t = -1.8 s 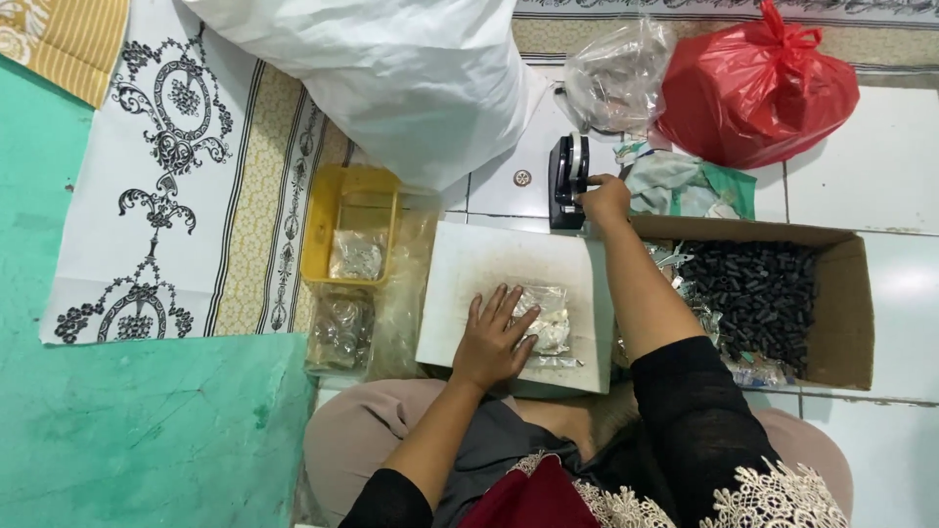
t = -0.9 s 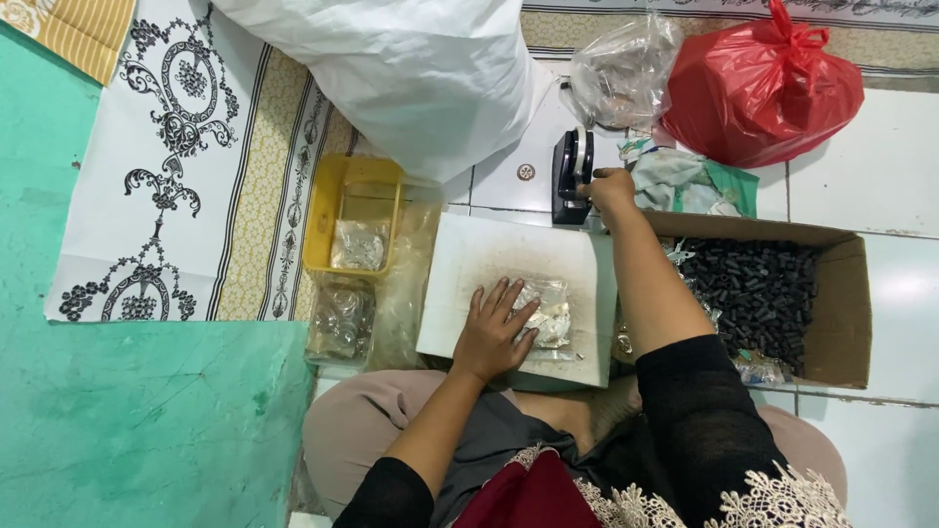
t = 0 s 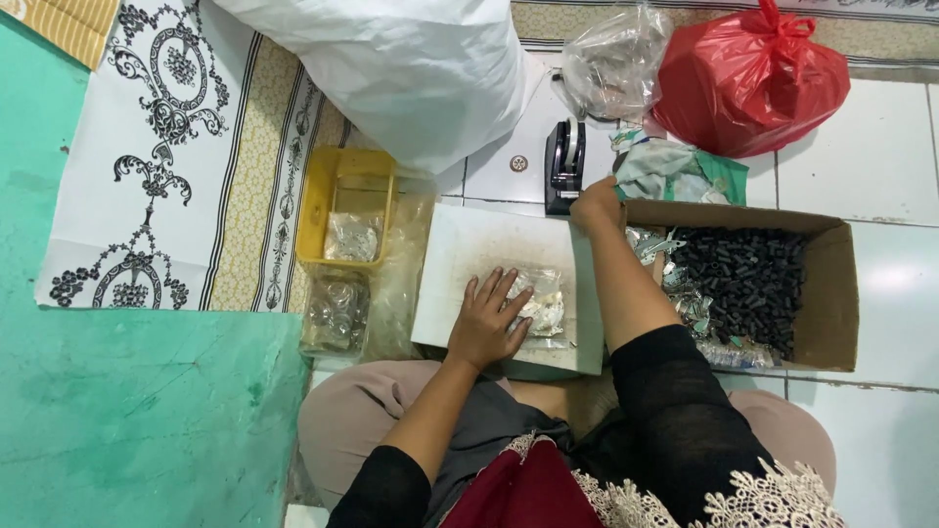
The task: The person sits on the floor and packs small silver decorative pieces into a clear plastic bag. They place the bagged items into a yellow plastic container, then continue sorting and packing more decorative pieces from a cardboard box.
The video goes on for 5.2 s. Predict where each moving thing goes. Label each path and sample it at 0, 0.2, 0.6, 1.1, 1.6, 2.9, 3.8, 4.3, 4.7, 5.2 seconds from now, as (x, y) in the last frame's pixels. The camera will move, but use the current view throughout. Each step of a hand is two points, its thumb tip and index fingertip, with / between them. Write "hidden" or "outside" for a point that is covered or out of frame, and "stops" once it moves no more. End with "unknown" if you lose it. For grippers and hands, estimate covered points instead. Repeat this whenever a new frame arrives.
clear plastic bag of silver pieces: (533, 304) (533, 303) (538, 302) (539, 303) (540, 303) (522, 296) (484, 282) (407, 242) (373, 205) (355, 204)
left hand: (532, 319)/(534, 292) (532, 319)/(535, 292) (530, 317)/(524, 280) (532, 321)/(525, 305) (532, 324)/(525, 308) (483, 304)/(479, 269) (491, 308)/(470, 295) (374, 261)/(368, 259) (330, 230)/(323, 228) (344, 225)/(331, 207)
right hand: (584, 205)/(606, 188) (589, 205)/(610, 181) (549, 255)/(582, 216) (539, 302)/(557, 260) (540, 303)/(566, 238) (533, 354)/(534, 328) (503, 319)/(516, 273) (415, 263)/(426, 247) (382, 212)/(391, 206) (399, 227)/(401, 213)

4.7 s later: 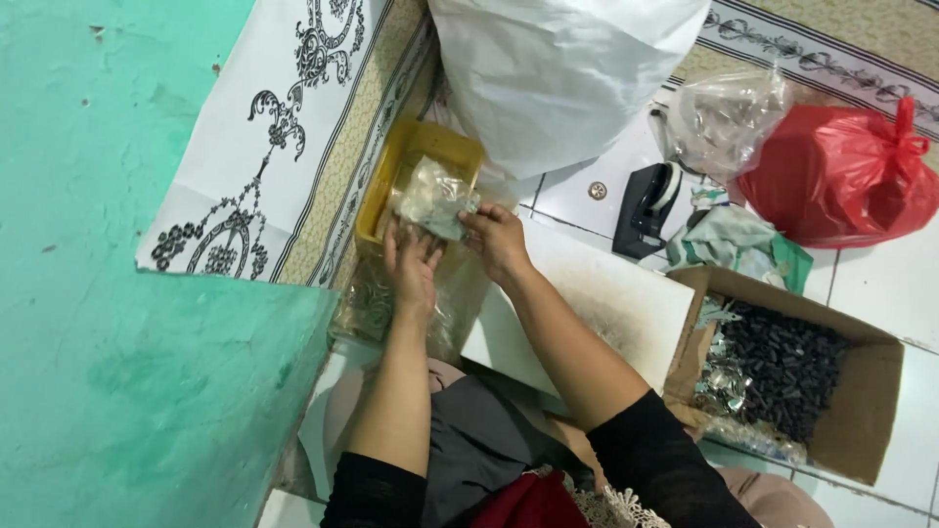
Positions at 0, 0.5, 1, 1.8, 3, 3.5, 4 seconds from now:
left hand: (409, 225)/(391, 215) (424, 223)/(408, 196) (523, 290)/(521, 272) (691, 351)/(692, 346) (704, 331)/(701, 333) (697, 341)/(698, 313) (683, 330)/(688, 317)
right hand: (459, 216)/(467, 209) (475, 237)/(480, 223) (677, 368)/(679, 356) (741, 360)/(736, 344) (723, 326)/(711, 319) (709, 333)/(698, 317) (708, 334)/(707, 315)

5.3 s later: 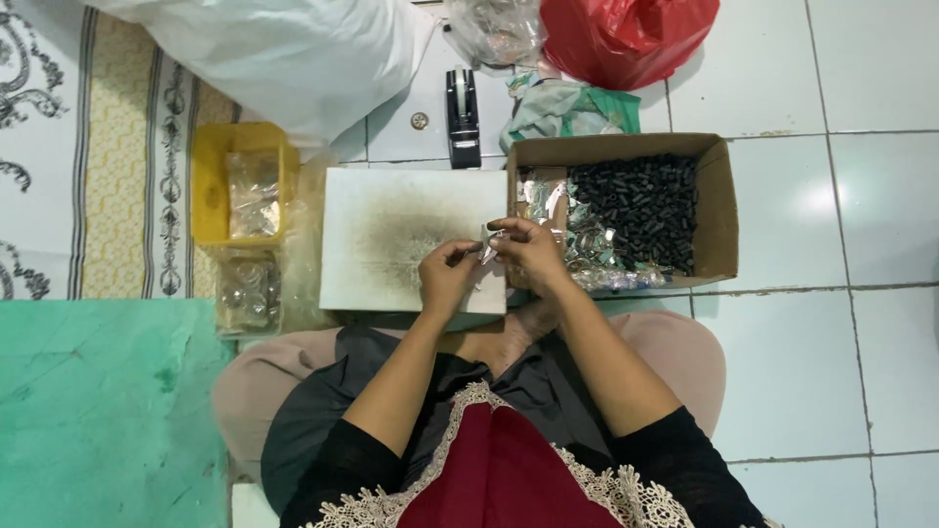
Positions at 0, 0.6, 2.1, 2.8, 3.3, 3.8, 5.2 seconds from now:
silver winged ornament: (489, 245) (430, 248) (424, 246) (424, 246) (424, 246) (424, 246) hidden
silver winged ornament: hidden hidden (538, 199) (535, 201) (536, 206) (537, 222) (428, 254)
left hand: (479, 253)/(480, 244) (406, 262)/(411, 248) (530, 243)/(528, 225) (529, 237)/(526, 227) (532, 236)/(529, 236) (538, 233)/(533, 223) (501, 275)/(509, 262)
right hand: (489, 244)/(495, 224) (449, 249)/(444, 230) (532, 236)/(529, 230) (531, 237)/(531, 238) (534, 234)/(531, 239) (545, 228)/(549, 213) (540, 227)/(539, 213)

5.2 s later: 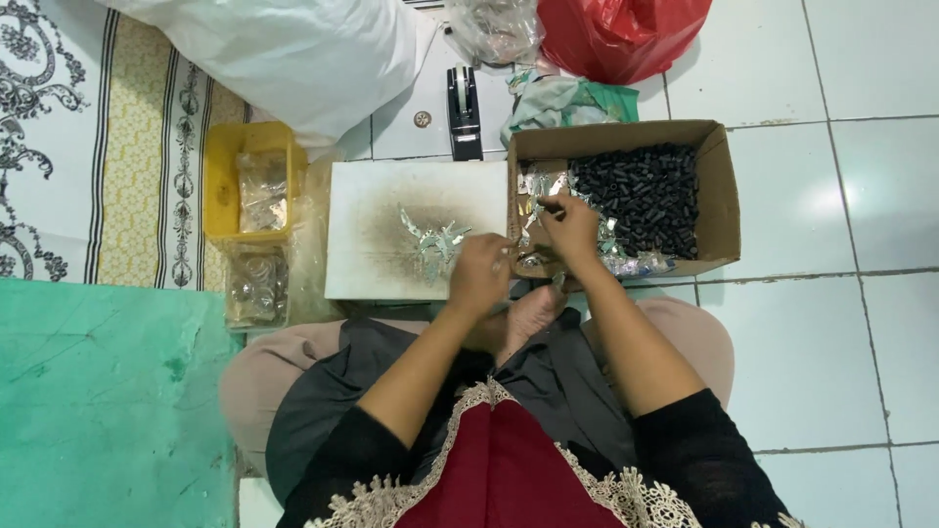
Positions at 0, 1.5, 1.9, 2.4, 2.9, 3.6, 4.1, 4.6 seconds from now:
silver winged ornament: hidden (531, 211) (530, 212) (531, 214) (535, 219) (534, 226) (501, 232) (464, 245)
left hand: (504, 258)/(511, 245) (528, 245)/(522, 241) (527, 246)/(520, 242) (527, 244)/(521, 242) (533, 231)/(528, 229) (534, 227)/(529, 236) (508, 232)/(511, 241) (462, 252)/(461, 244)
right hand: (541, 213)/(540, 200) (530, 232)/(528, 223) (534, 236)/(534, 223) (538, 234)/(533, 224) (542, 227)/(540, 219) (541, 219)/(545, 209) (529, 254)/(534, 252) (469, 239)/(467, 226)

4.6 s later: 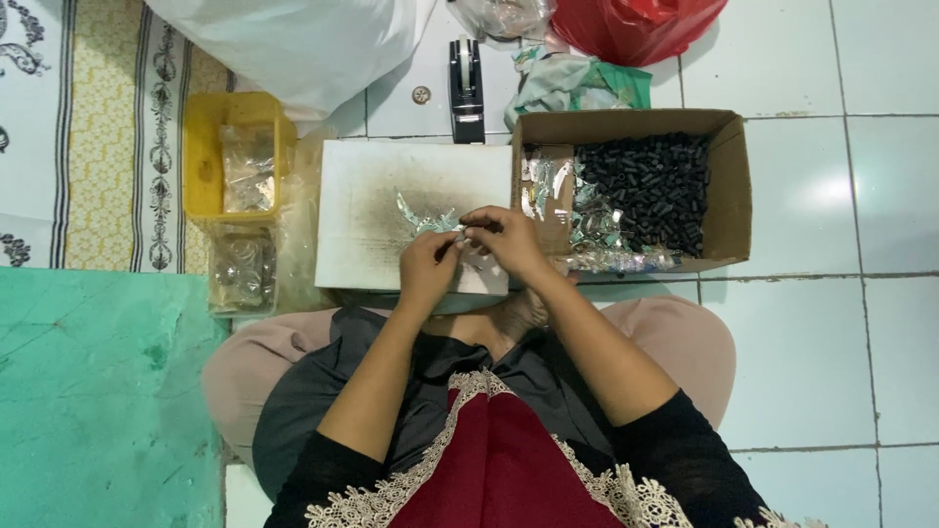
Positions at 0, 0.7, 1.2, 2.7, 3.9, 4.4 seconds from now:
silver winged ornament: (461, 235) (435, 234) (435, 234) (435, 234) (435, 234) hidden
silver winged ornament: hidden hidden (536, 187) (538, 193) (537, 199) (453, 224)
left hand: (460, 244)/(459, 235) (558, 235)/(566, 218) (551, 233)/(523, 197) (564, 232)/(537, 201) (518, 226)/(512, 214) (450, 233)/(435, 224)
right hand: (467, 231)/(465, 217) (572, 180)/(566, 172) (551, 190)/(548, 165) (538, 206)/(547, 186) (533, 197)/(540, 176) (449, 246)/(456, 216)

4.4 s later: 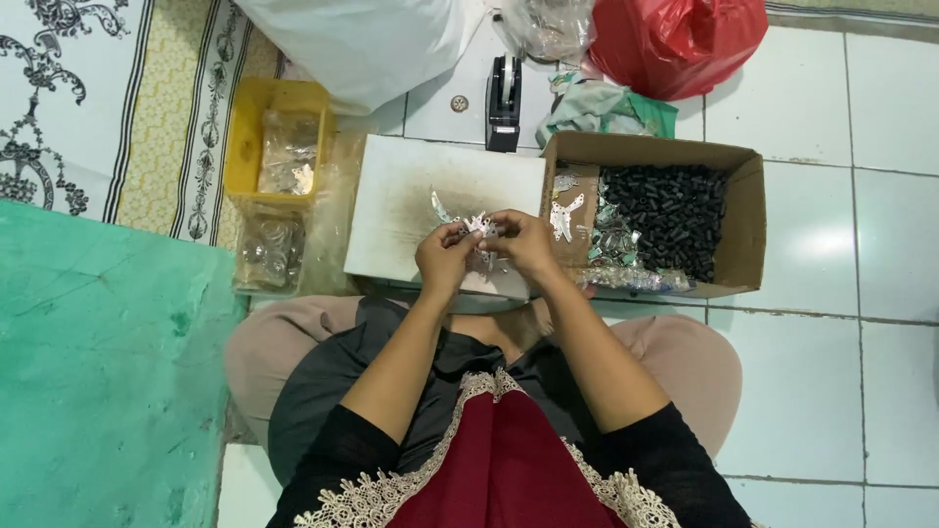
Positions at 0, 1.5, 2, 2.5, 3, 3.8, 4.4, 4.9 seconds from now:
silver winged ornament: (478, 227) (457, 231) stops
left hand: (479, 234)/(464, 225) (584, 262)/(579, 239) (587, 245)/(555, 209) (586, 245)/(562, 215) (586, 242)/(569, 212) (581, 240)/(574, 214) (583, 239)/(572, 214) (584, 239)/(565, 215)
right hand: (477, 246)/(486, 219) (589, 221)/(584, 207) (585, 212)/(581, 205) (566, 232)/(570, 212) (564, 231)/(570, 216) (563, 230)/(564, 214) (562, 230)/(560, 216) (570, 225)/(568, 216)

